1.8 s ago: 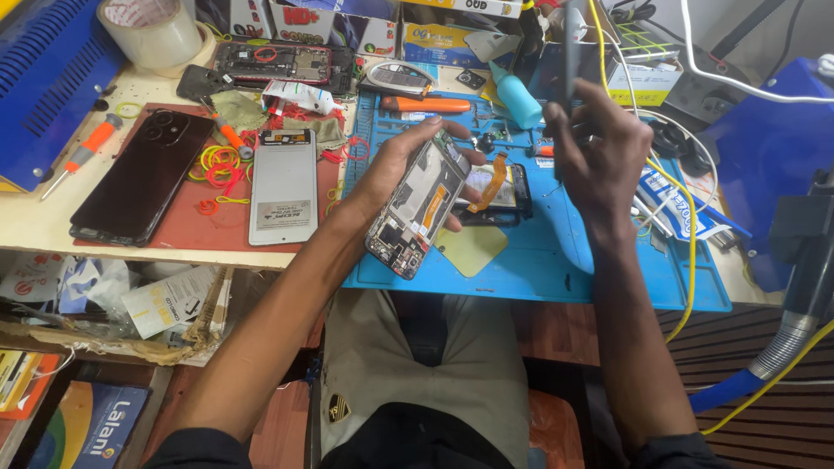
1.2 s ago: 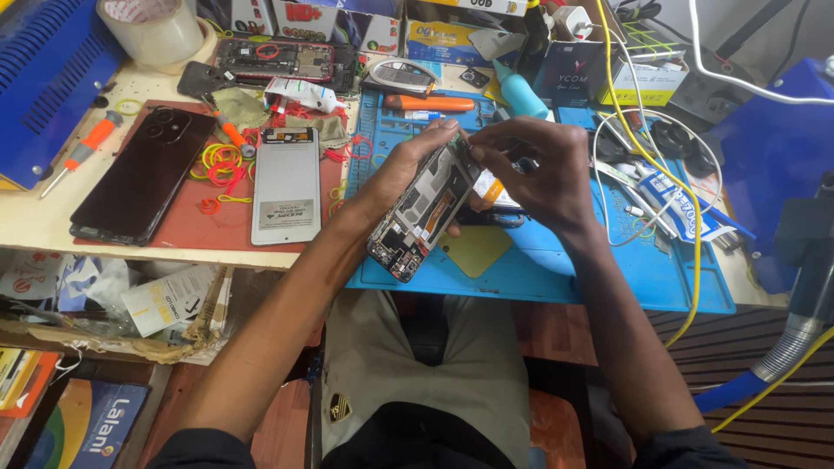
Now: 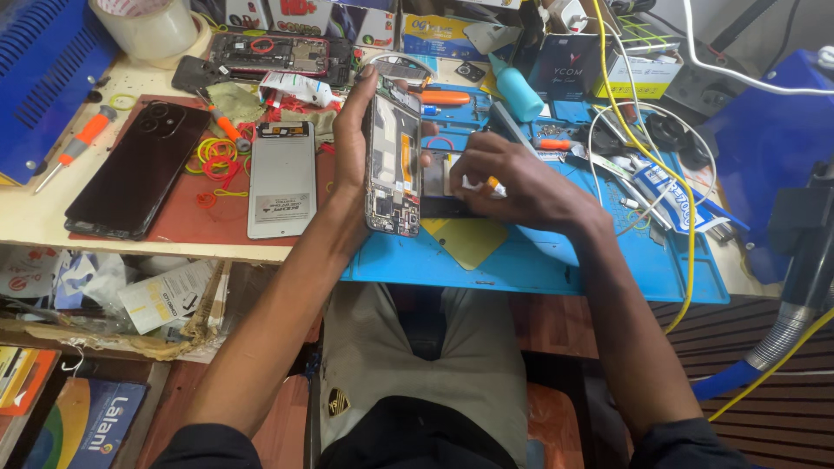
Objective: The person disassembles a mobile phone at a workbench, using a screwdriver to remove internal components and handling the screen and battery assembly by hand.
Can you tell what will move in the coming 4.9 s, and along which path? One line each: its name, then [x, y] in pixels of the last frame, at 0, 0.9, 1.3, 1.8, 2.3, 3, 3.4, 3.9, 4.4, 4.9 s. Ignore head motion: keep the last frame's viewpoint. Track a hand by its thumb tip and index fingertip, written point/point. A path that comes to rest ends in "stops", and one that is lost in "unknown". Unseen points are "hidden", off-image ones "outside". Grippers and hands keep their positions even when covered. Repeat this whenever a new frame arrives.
opened phone chassis with orange flex cable: [394, 156] [426, 189] [424, 198] [420, 206] [427, 194] [420, 210] [421, 202] stops
small black phone speaker module: [397, 92] [464, 133] [467, 143] [467, 151] [493, 135] [480, 141] [484, 143] [475, 148] [480, 149] [496, 134]
small green circuit board: [401, 94] [461, 126] [462, 134] [465, 136] [467, 138] [455, 142] [456, 138] [436, 139] [436, 136] [445, 142]
left hand: [364, 71]/[405, 85] [433, 96]/[475, 116] [453, 105]/[484, 139] [464, 125]/[484, 150] [444, 103]/[481, 129] [460, 128]/[468, 135] [454, 114]/[470, 136] [418, 88]/[454, 131] [415, 85]/[456, 127] [417, 88]/[470, 121]
right hand: [468, 199]/[460, 187] [501, 133]/[503, 116] [469, 163]/[474, 134] [466, 166]/[475, 141] [513, 131]/[523, 110] [514, 147]/[509, 135] [505, 152]/[506, 132] [503, 161]/[503, 143] [503, 164]/[513, 153] [519, 148]/[545, 120]

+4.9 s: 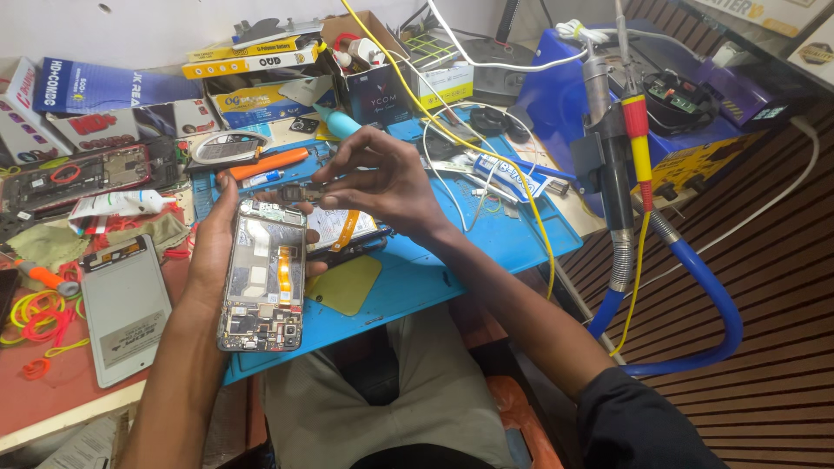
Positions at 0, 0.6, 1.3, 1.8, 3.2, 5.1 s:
opened phone chassis with orange flex cable: [266, 275] [264, 273] [264, 273] [267, 270] [272, 265] [359, 97]
small black phone speaker module: [301, 194] [320, 211] [299, 214] [310, 208] [315, 193] hidden
left hand: [217, 177]/[290, 185] [214, 176]/[283, 199] [215, 176]/[284, 199] [217, 173]/[279, 195] [202, 178]/[285, 182] outside
right hand: [328, 198]/[339, 167] [351, 207]/[357, 170] [331, 210]/[337, 187] [329, 185]/[336, 173] [329, 194]/[325, 187] [514, 2]/outside

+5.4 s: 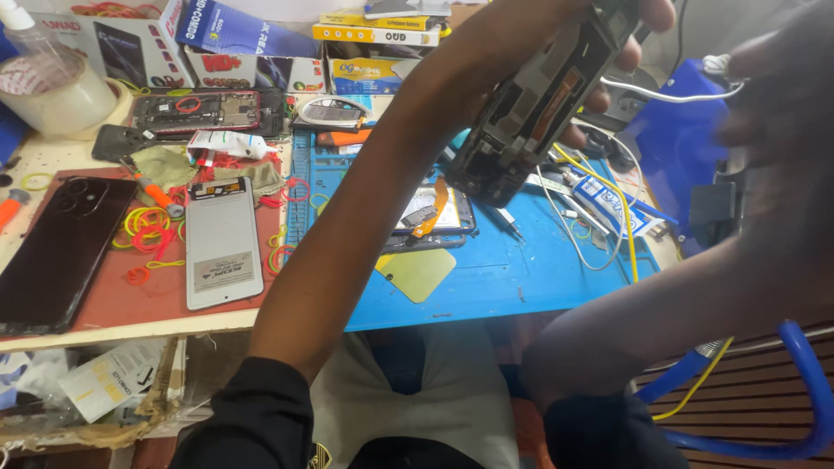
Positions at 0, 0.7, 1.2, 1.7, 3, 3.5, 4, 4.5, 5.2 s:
opened phone chassis with orange flex cable: [545, 98] [516, 122] [322, 275] [388, 207] [388, 240] [383, 245] [380, 247] [378, 245] [372, 239]
flat metal pry tool: hidden hidden hidden hidden [517, 172] [527, 183] [571, 109] [450, 100] [471, 144]
small green circuit board: [616, 16] [443, 106] [239, 212] [369, 129] [389, 175] [385, 180] [382, 182] [384, 182] [386, 176]
left hand: outside/[638, 19] [522, 330]/[554, 349] [528, 314]/[564, 362] [332, 95]/[397, 80] [388, 207]/[419, 158] [383, 211]/[419, 162] [384, 201]/[414, 166] [394, 205]/[410, 172] [399, 201]/[404, 162]
right hand: [750, 73]/[745, 53] [601, 83]/[568, 58] [375, 300]/[363, 178] [410, 274]/[463, 238] [538, 181]/[527, 155] [529, 193]/[524, 176] [563, 119]/[562, 104] [456, 85]/[409, 87] [424, 171]/[425, 149]

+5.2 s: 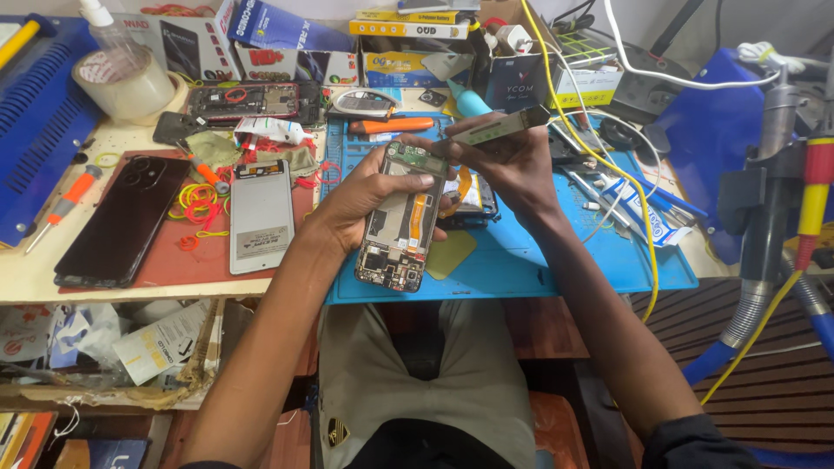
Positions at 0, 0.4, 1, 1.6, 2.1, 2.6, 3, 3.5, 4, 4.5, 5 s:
opened phone chassis with orange flex cable: [400, 216] [408, 212] [405, 220] [406, 227] [408, 226] [406, 224] [409, 224] [422, 208] [440, 192] [433, 194] [432, 201]
small green circuit board: [416, 158] [428, 153] [425, 162] [428, 165] [426, 162] [422, 163] [417, 162] [422, 148] [449, 137] [443, 139] [440, 144]
left hand: [427, 180]/[433, 146] [444, 174]/[450, 148] [444, 185]/[447, 158] [446, 184]/[442, 158] [435, 175]/[438, 160] [438, 180]/[437, 152] [436, 170]/[430, 154] [442, 153]/[431, 137] [406, 214]/[372, 190] [314, 267]/[283, 253] [321, 225]/[293, 213]
right hand: [452, 153]/[453, 133] [467, 153]/[468, 139] [466, 159]/[467, 143] [473, 157]/[466, 148] [486, 134]/[472, 136] [475, 150]/[476, 139] [462, 170]/[467, 165] [449, 164]/[437, 137] [470, 155]/[463, 133] [467, 156]/[460, 132] [458, 158]/[453, 133]

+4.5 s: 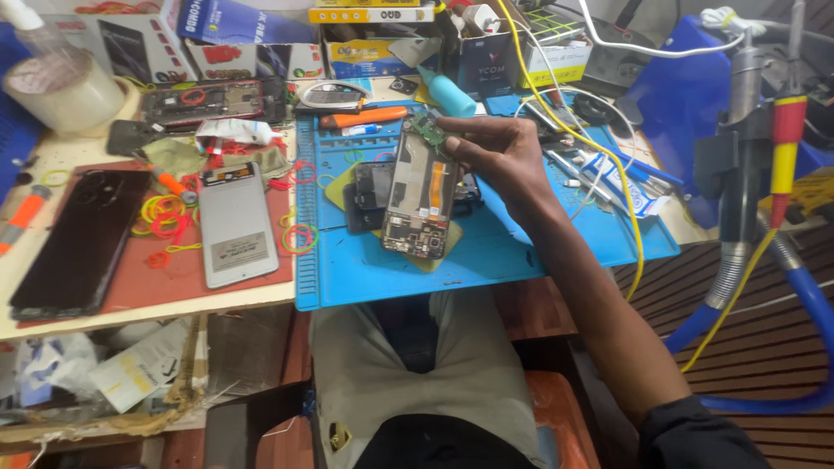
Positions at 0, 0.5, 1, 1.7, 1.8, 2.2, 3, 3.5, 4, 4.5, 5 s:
opened phone chassis with orange flex cable: [424, 188] [423, 195] [425, 199] [419, 197] [414, 198] [410, 207] [407, 212] [411, 215] [413, 224] [412, 223] [406, 218]
small green circuit board: [429, 132] [426, 137] [434, 142] [420, 141] [413, 140] [414, 145] stops
left hand: [310, 272]/[276, 260] [313, 228]/[283, 218] [414, 120]/[379, 86] [418, 139]/[433, 121] [414, 141]/[429, 123] [404, 161]/[424, 133] [394, 135]/[421, 127] [400, 140]/[430, 134] [407, 142]/[426, 126] [407, 147]/[420, 142] [401, 140]/[425, 140]
right hand: [454, 147]/[445, 124] [446, 149]/[438, 125] [451, 149]/[440, 125] [444, 154]/[437, 135] [439, 157]/[436, 140] [442, 155]/[443, 145] [433, 156]/[441, 150] [429, 158]/[435, 147] [423, 168]/[425, 152] [421, 173]/[423, 157] [431, 154]/[435, 146]

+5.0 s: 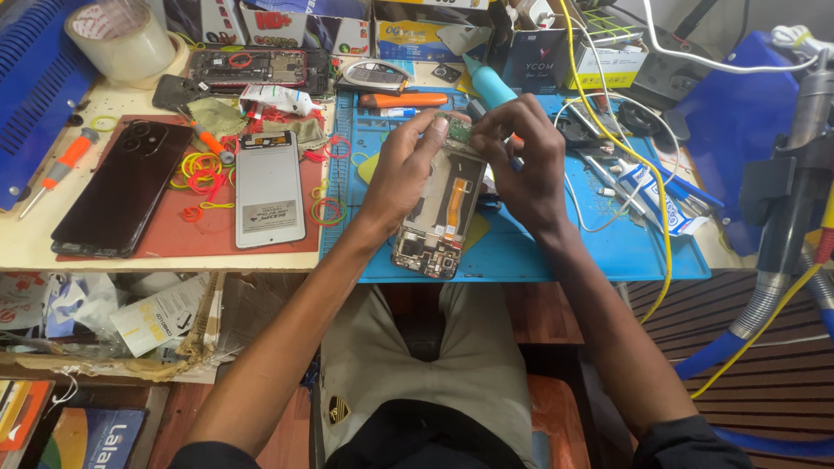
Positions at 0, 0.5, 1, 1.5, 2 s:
opened phone chassis with orange flex cable: [439, 202] [436, 201] [426, 188] [420, 185] [406, 171]
small green circuit board: [460, 132] [471, 124] [471, 126] [476, 113] [470, 128]
left hand: [446, 120]/[470, 123] [431, 115]/[449, 104] [399, 100]/[449, 111] [386, 89]/[440, 101] [347, 99]/[407, 95]
right hand: [475, 138]/[481, 130] [493, 135]/[488, 123] [496, 135]/[490, 128] [505, 128]/[503, 120] [492, 144]/[494, 131]

